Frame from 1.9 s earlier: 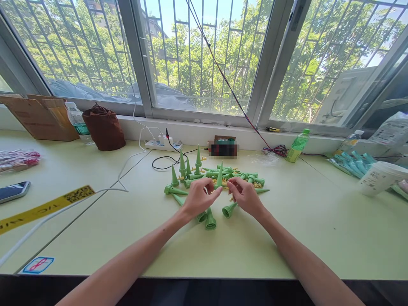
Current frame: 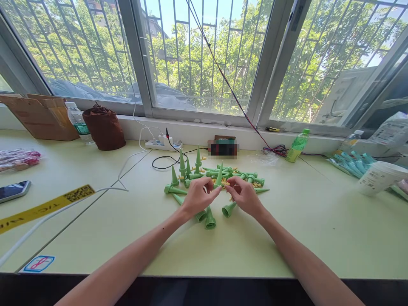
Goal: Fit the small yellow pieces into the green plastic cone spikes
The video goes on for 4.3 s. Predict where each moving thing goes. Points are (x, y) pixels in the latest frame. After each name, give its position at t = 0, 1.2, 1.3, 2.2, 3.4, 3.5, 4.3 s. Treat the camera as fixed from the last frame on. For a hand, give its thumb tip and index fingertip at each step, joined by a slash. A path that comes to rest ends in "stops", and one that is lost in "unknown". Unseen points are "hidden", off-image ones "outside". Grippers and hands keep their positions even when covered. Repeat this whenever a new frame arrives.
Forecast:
left hand: (220, 187)/(211, 193) (222, 189)/(213, 195) (221, 189)/(212, 195) (222, 188)/(212, 194) (224, 189)/(217, 182) (225, 191)/(221, 182) (225, 191)/(225, 186)
right hand: (225, 186)/(227, 186) (227, 183)/(230, 195) (227, 183)/(229, 194) (227, 184)/(230, 194) (228, 183)/(229, 187) (227, 184)/(227, 189) (225, 186)/(227, 194)

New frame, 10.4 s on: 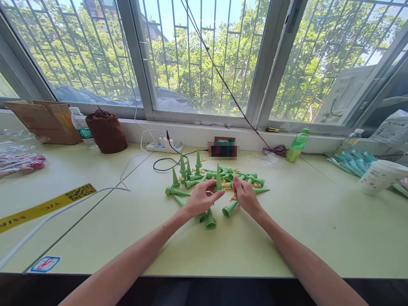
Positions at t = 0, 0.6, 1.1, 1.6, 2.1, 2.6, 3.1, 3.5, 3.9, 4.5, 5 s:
green plastic cone spike: (219, 179) (215, 175) (170, 167) (161, 176) (174, 180) stops
green plastic cone spike: (176, 191) (176, 191) (176, 191) (176, 192) (189, 194) (191, 194) (191, 193) (194, 193) (192, 188) (224, 180) (225, 187)
green plastic cone spike: (180, 201) (180, 201) (180, 201) (180, 201) (189, 212) (189, 216) stops
left hand: (226, 192)/(221, 194) (221, 184)/(219, 182) (178, 172)/(175, 169) (168, 183)/(167, 180) (179, 191)/(179, 189) (181, 188)/(176, 189) (184, 190)/(185, 187) (188, 195)/(191, 189) (187, 193)/(188, 188) (225, 186)/(223, 180) (226, 194)/(223, 188)
right hand: (233, 177)/(236, 192) (226, 184)/(235, 195) (226, 184)/(237, 194) (227, 184)/(238, 194) (227, 184)/(237, 195) (227, 185)/(236, 195) (226, 185)/(237, 195) (226, 185)/(237, 196) (227, 184)/(236, 196) (232, 177)/(232, 187) (231, 179)/(233, 189)

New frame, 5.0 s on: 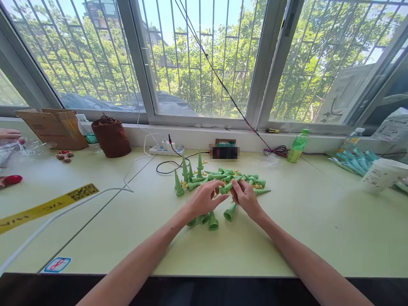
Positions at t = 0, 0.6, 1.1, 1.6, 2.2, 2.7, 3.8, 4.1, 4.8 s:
green plastic cone spike: (227, 188) (225, 187) (220, 178) stops
small yellow piece: hidden hidden hidden hidden hidden hidden (219, 200) (218, 203) (223, 192)
left hand: (228, 195)/(225, 189) (226, 196)/(224, 191) (224, 188)/(218, 188) (224, 188)/(219, 188) (225, 189)/(221, 189) (224, 188)/(219, 188) (224, 189)/(218, 187) (225, 191)/(221, 189) (223, 188)/(218, 186)
right hand: (232, 180)/(235, 190) (230, 183)/(230, 189) (232, 188)/(230, 183) (231, 190)/(228, 187) (229, 193)/(221, 189) (227, 195)/(218, 192) (224, 200)/(217, 198) (221, 201)/(219, 199) (225, 195)/(219, 191)

